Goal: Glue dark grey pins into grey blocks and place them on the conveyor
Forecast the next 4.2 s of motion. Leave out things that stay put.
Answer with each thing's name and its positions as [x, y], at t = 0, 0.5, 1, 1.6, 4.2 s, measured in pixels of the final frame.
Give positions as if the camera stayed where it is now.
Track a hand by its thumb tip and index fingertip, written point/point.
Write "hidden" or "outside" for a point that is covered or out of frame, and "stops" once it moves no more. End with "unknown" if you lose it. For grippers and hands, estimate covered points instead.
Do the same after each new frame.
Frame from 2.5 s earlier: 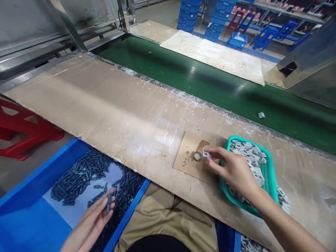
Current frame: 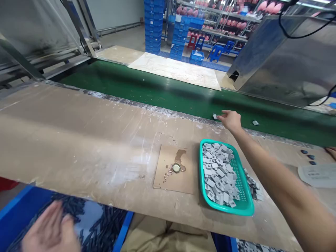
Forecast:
grey block: hidden hidden [199, 157] [173, 173] [256, 140]
dark grey pin: hidden hidden outside [118, 224] [255, 142]
right hand: [218, 115]/[218, 111] [210, 150]/[205, 147] [200, 159]/[195, 151] [179, 171]/[175, 170] [190, 167]/[188, 162]

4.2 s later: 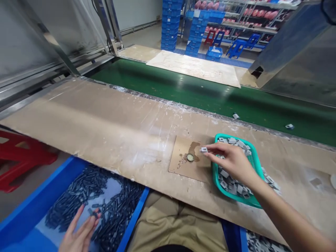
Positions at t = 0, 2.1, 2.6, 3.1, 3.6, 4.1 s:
grey block: [204, 150] [235, 110] stops
dark grey pin: [93, 213] [236, 112] stops
grey block: hidden hidden hidden [201, 150] [194, 157] [202, 165]
dark grey pin: hidden hidden hidden hidden [98, 218] [185, 171]
right hand: [205, 152]/[202, 150] [234, 122]/[232, 121] [233, 140]/[228, 137] [199, 152]/[196, 147] [193, 157]/[190, 155] [195, 171]/[196, 166]

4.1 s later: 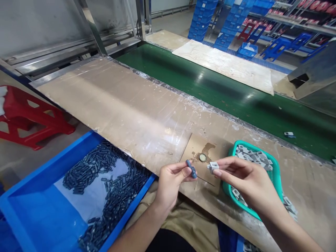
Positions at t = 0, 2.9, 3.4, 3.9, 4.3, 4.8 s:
grey block: [214, 167] [329, 134] [329, 134] [329, 134] [329, 134] hidden
dark grey pin: [191, 169] [323, 131] [323, 131] [323, 131] [323, 131] hidden
grey block: hidden hidden outside [289, 161] [238, 151] [205, 151]
dark grey pin: hidden hidden hidden [145, 180] [144, 175] [165, 173]
right hand: [214, 171]/[214, 166] [271, 159]/[279, 151] [312, 169]/[286, 151] [273, 157]/[268, 157] [227, 152]/[219, 142] [209, 156]/[205, 151]

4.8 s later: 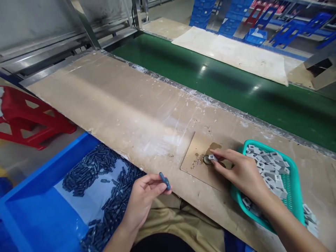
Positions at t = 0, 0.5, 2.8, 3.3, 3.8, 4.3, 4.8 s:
grey block: [212, 157] [212, 154] outside stops
dark grey pin: [165, 181] [182, 172] outside stops
grey block: hidden hidden hidden [285, 170] [252, 150] [214, 158] [219, 154]
dark grey pin: hidden hidden hidden hidden hidden [155, 191] [186, 181]
left hand: [167, 184]/[165, 180] [184, 173]/[181, 170] unknown
right hand: [216, 160]/[210, 153] [216, 159]/[215, 151] [258, 168]/[254, 170] [289, 173]/[273, 162] [256, 153]/[246, 145] [218, 160]/[207, 156] [221, 158]/[215, 154]

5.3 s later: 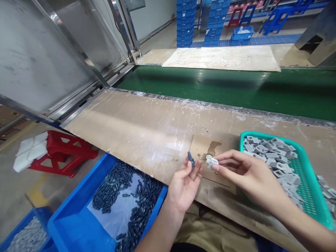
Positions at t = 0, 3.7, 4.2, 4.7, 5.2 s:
grey block: [213, 162] [317, 108] hidden hidden hidden
dark grey pin: [191, 160] [320, 111] hidden hidden hidden
grey block: hidden [211, 155] [216, 148] [215, 169] [213, 167]
dark grey pin: hidden hidden [165, 181] [198, 169] [198, 167]
left hand: [191, 163]/[189, 158] [133, 201]/[133, 201] [172, 180]/[168, 167] [205, 175]/[195, 167] [201, 169]/[199, 161]
right hand: [212, 167]/[212, 162] [213, 155]/[208, 154] [217, 151]/[215, 148] [216, 174]/[213, 170] [213, 172]/[210, 166]

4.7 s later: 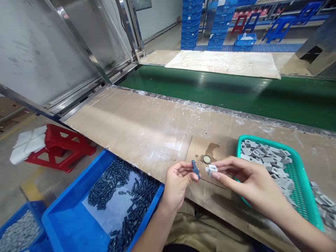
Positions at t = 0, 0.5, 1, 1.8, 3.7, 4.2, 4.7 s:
grey block: [212, 169] [210, 167] [207, 169] outside stops
dark grey pin: [195, 169] [196, 167] [202, 167] outside stops
grey block: hidden hidden hidden hidden [243, 137] [245, 140] [220, 153]
left hand: [202, 174]/[193, 167] [198, 169]/[197, 161] [204, 170]/[202, 165] unknown
right hand: [213, 174]/[210, 170] [210, 172]/[207, 166] [207, 172]/[201, 166] [285, 105]/[279, 104] [246, 145]/[234, 133] [255, 147]/[236, 135] [222, 155]/[218, 152]

